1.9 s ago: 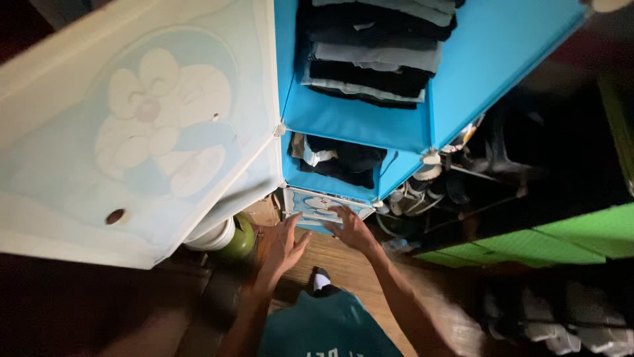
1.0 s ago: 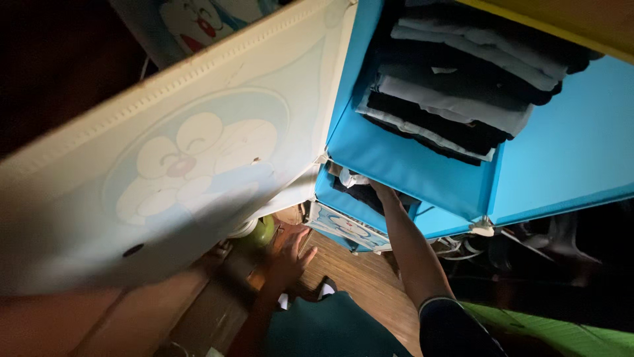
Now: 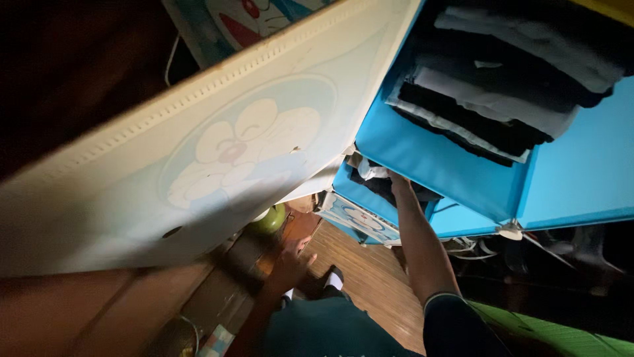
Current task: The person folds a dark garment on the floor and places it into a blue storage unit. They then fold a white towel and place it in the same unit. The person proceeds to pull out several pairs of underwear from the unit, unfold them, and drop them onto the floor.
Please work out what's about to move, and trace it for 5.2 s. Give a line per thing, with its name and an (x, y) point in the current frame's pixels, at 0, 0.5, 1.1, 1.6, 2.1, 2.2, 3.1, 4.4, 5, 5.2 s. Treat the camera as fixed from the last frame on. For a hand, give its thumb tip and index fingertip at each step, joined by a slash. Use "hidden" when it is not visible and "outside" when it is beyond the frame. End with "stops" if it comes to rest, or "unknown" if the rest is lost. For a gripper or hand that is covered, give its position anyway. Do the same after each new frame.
orange underwear: hidden hidden (382, 176) (353, 204) (339, 251) (338, 253) (330, 325) outside outside outside
left hand: (315, 255)/(308, 236) (313, 255)/(304, 238) (329, 252)/(326, 236) (342, 213)/(353, 218) (336, 262)/(340, 252) (334, 272)/(338, 267) (333, 308)/(349, 287) outside outside outside
right hand: (389, 150)/(393, 149) (383, 140)/(388, 137) (396, 179)/(397, 178) (388, 242)/(380, 235) (363, 277)/(364, 270) (359, 272)/(361, 268) (338, 313)/(348, 299) outside outside outside

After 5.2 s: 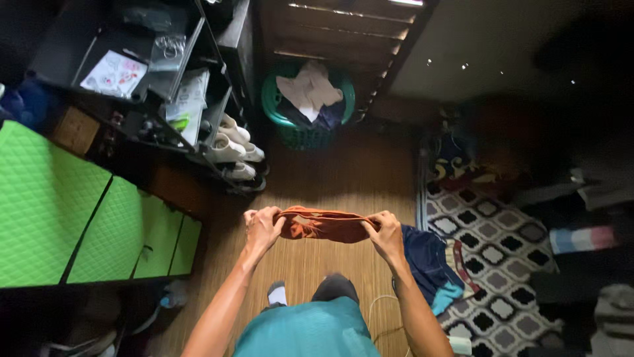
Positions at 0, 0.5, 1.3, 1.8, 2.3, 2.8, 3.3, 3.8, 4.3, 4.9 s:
orange underwear: (323, 225) (323, 173) (319, 117) (323, 99) stops
left hand: (284, 217)/(280, 214) (297, 141)/(294, 141) (300, 62)/(292, 51) (306, 78)/(298, 70) (324, 92)/(311, 83) (311, 136)/(289, 132) (296, 271)/(269, 285) outside outside outside
right hand: (364, 220)/(368, 217) (359, 144)/(363, 142) (348, 61)/(353, 60) (336, 80)/(338, 78) (335, 80)/(333, 76) (322, 108)/(313, 99) (296, 220)/(275, 210) outside outside outside

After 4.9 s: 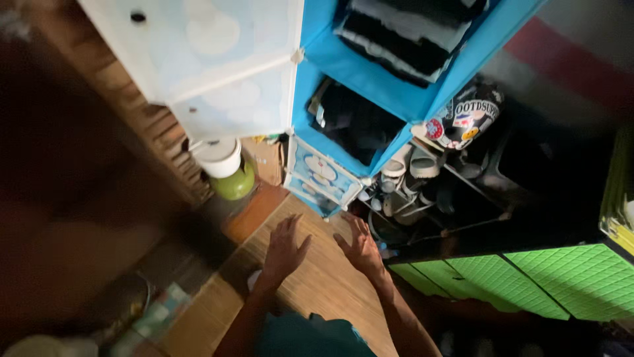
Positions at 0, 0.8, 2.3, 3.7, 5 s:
black boxer shorts: hidden hidden (334, 108) (348, 245) outside
left hand: (310, 237)/(299, 214) (294, 171)/(291, 148) (314, 119)/(322, 135) (364, 226)/(373, 219) (448, 346)/(455, 345)
right hand: (336, 235)/(344, 215) (308, 177)/(324, 158) (344, 129)/(351, 119) (357, 229)/(371, 232) outside

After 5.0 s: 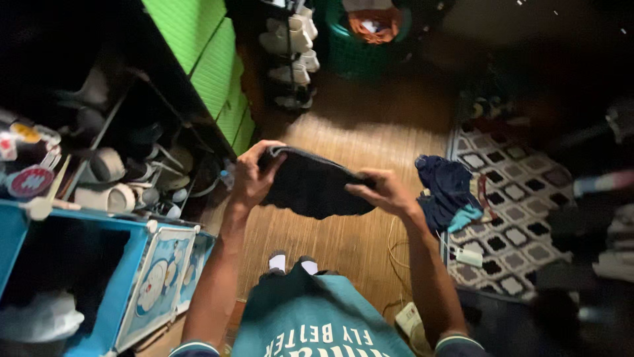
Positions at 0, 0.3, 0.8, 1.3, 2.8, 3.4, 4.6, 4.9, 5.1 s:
black boxer shorts: (315, 185) (305, 198) (314, 206) (323, 204) (378, 193) (374, 161) (425, 172) stops
left hand: (286, 158)/(284, 150) (305, 177)/(309, 165) (305, 194)/(297, 182) (286, 192)/(296, 177) (383, 136)/(388, 133) (391, 113)/(394, 111) (409, 145)/(407, 136) (401, 147)/(397, 141) (385, 149)/(381, 142)
right hand: (351, 188)/(355, 185) (320, 185)/(319, 172) (315, 182)/(309, 188) (367, 211)/(369, 201) (434, 205)/(440, 207) (409, 187)/(416, 189) (436, 179)/(437, 179) (429, 170)/(429, 168) (420, 164)/(418, 162)

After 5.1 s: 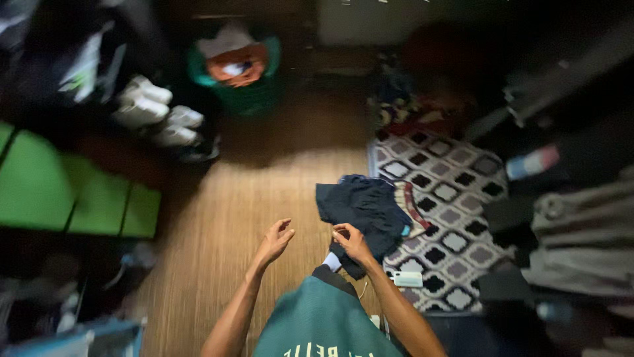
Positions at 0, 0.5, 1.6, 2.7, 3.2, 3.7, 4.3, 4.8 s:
left hand: (293, 231)/(289, 221) (224, 290)/(217, 281) outside outside outside outside outside outside
right hand: (335, 234)/(334, 229) (265, 256)/(263, 251) outside outside outside outside outside outside

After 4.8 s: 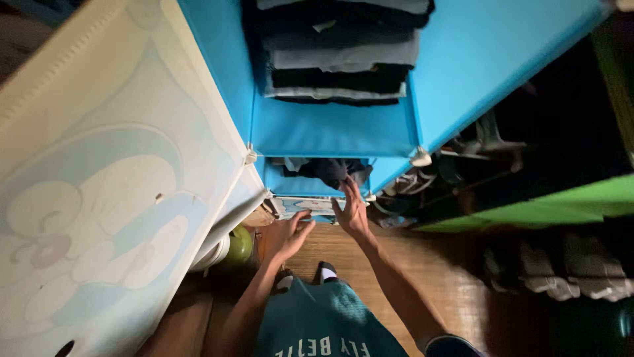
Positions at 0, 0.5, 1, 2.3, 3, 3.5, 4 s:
dark grey underwear: (347, 174) (332, 233) (372, 271) outside outside outside outside
left hand: (313, 223)/(311, 213) (312, 230)/(308, 223) (379, 304)/(380, 278) (509, 345)/(517, 330) outside outside (465, 314)/(453, 308)
right hand: (334, 200)/(343, 181) (331, 292)/(329, 279) (390, 290)/(395, 281) outside outside outside outside

